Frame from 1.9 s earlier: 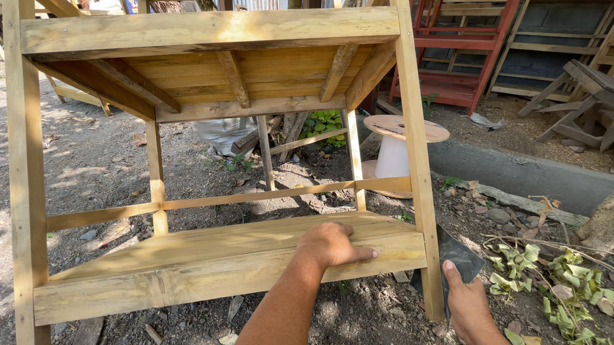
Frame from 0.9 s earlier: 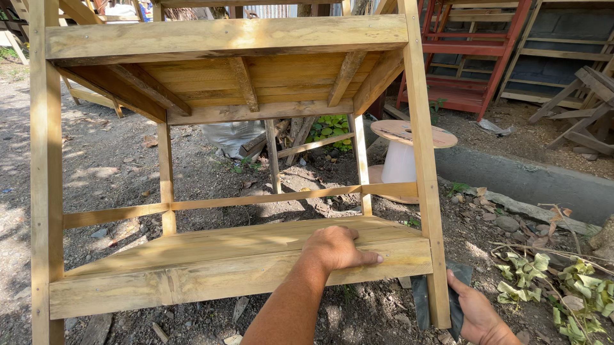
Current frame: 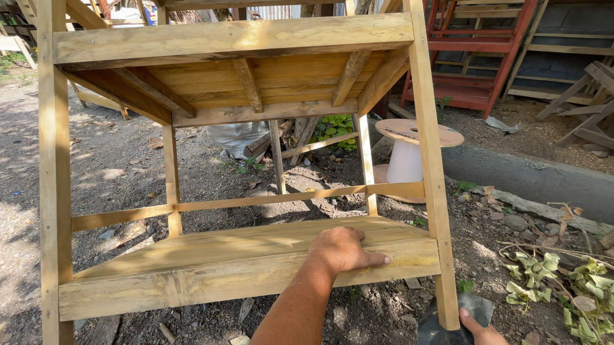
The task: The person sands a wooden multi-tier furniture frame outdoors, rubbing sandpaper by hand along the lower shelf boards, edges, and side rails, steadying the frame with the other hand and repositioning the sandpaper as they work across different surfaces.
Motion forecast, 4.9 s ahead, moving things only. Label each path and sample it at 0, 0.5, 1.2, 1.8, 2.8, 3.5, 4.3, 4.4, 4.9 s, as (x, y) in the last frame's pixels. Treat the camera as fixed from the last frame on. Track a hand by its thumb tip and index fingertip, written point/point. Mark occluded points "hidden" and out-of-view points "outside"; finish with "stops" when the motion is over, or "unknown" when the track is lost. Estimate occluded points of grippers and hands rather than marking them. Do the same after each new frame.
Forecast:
folded sandpaper sheet, dark grey with tan backing: (460, 319) (469, 294) (469, 229) (476, 255) (471, 226) (454, 263) (448, 282) (449, 289) (452, 288)
right hand: (460, 283)/(452, 297) (463, 282)/(464, 297) (463, 231)/(452, 241) (472, 253)/(457, 266) (470, 230)/(452, 234) (437, 287)/(438, 282) (447, 302)/(437, 291) (448, 306)/(437, 293) (445, 309)/(432, 298)

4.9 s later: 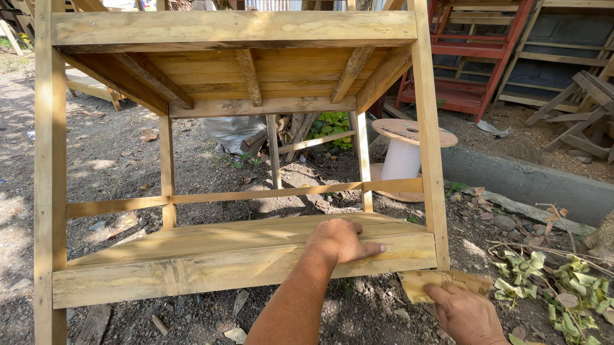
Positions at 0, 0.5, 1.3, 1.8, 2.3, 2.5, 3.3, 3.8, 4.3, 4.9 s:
folded sandpaper sheet, dark grey with tan backing: (443, 285) (438, 292) (441, 288) (442, 281) (489, 313) (447, 281) (433, 230) (435, 208) stops
right hand: (436, 305)/(424, 294) (444, 320)/(426, 304) (450, 311)/(431, 295) (449, 307)/(433, 293) (464, 319)/(472, 321) (440, 298)/(446, 282) (431, 261)/(435, 237) (427, 234)/(430, 205) stops

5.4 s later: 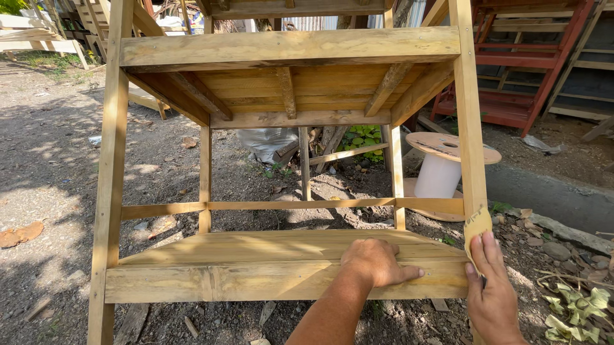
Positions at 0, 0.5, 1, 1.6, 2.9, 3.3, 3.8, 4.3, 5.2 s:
folded sandpaper sheet, dark grey with tan backing: (478, 238) (483, 232) (485, 238) (482, 274) (474, 230) (481, 178) (492, 162) (372, 243) (388, 214)
left hand: (427, 276)/(395, 269) (420, 274)/(389, 253) (414, 272)/(385, 252) (434, 290)/(414, 254) (438, 287)/(420, 257) (427, 300)/(416, 264) (416, 301)/(409, 257) (375, 261)/(342, 229) (366, 208)/(378, 212)
right hand: (467, 263)/(473, 233) (476, 244)/(479, 225) (478, 250)/(468, 261) (474, 277)/(463, 282) (455, 256)/(472, 221) (478, 209)/(481, 179) (471, 185)/(477, 151) (376, 246)/(383, 260) (413, 210)/(398, 206)

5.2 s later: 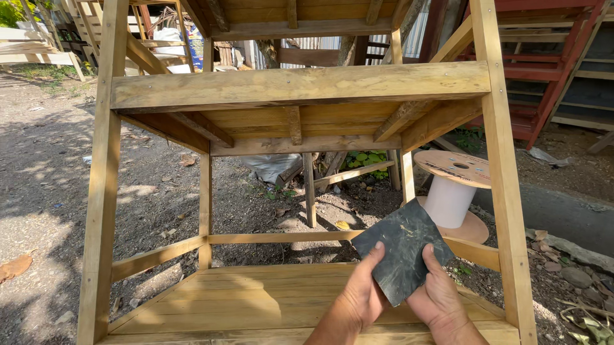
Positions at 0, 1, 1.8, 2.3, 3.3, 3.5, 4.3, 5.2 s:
folded sandpaper sheet, dark grey with tan backing: (403, 249) (428, 244) (428, 245) (452, 256) (415, 244) (446, 259) (440, 257) (409, 246)
left hand: (380, 245)/(392, 246) (438, 249)/(440, 245) (444, 247)/(448, 254) (464, 261)/(467, 263) (429, 235)/(426, 248) (456, 265)/(459, 265) (447, 264)/(452, 264) (411, 239)/(418, 249)
right hand: (430, 245)/(412, 239) (455, 245)/(447, 232) (472, 262)/(464, 245) (478, 269)/(470, 249) (478, 287)/(470, 267) stops

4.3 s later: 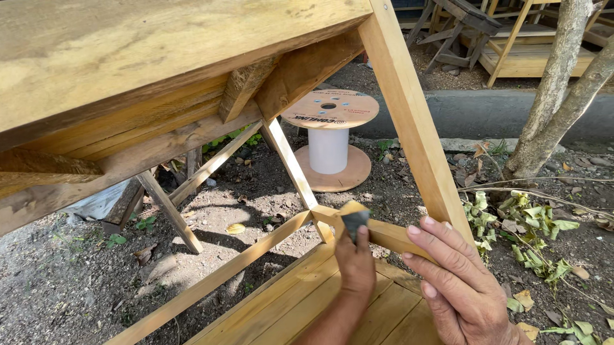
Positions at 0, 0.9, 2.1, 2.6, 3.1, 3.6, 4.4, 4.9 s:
folded sandpaper sheet, dark grey with tan backing: (351, 219) (316, 212) (358, 238) (349, 219) (363, 220) (344, 216) (341, 267) (342, 258)
left hand: (361, 225)/(364, 219) (314, 206)/(324, 211) (351, 220)/(359, 217) (325, 204)/(339, 202) (378, 213)/(377, 215) (361, 211)/(362, 217) (372, 270)/(370, 268) (371, 262)/(372, 259)
right hand: (426, 275)/(410, 256) (422, 277)/(406, 258) (443, 257)/(419, 234) (430, 260)/(409, 234) (425, 266)/(407, 239) (425, 265)/(408, 233) (421, 270)/(404, 245) (427, 280)/(408, 257)

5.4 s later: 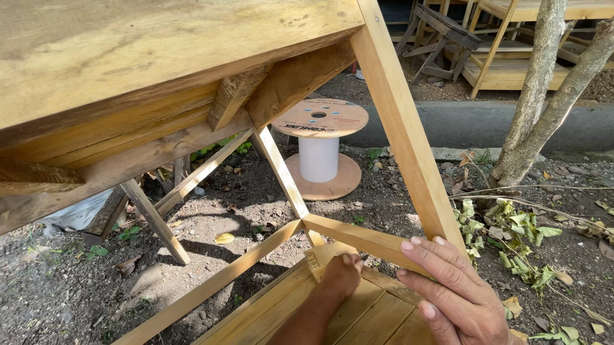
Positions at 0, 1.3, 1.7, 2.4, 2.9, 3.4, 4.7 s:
folded sandpaper sheet, dark grey with tan backing: (330, 258) (365, 264) outside outside outside (218, 331) outside
left hand: (362, 258)/(361, 262) (399, 277)/(406, 270) outside/(222, 340) outside outside (237, 331)/(234, 331) outside
right hand: (423, 296)/(407, 272) (403, 269)/(390, 253) (407, 262)/(396, 250) outside/(301, 330) (315, 344)/(307, 324) (308, 320)/(305, 309) (306, 317)/(304, 305)

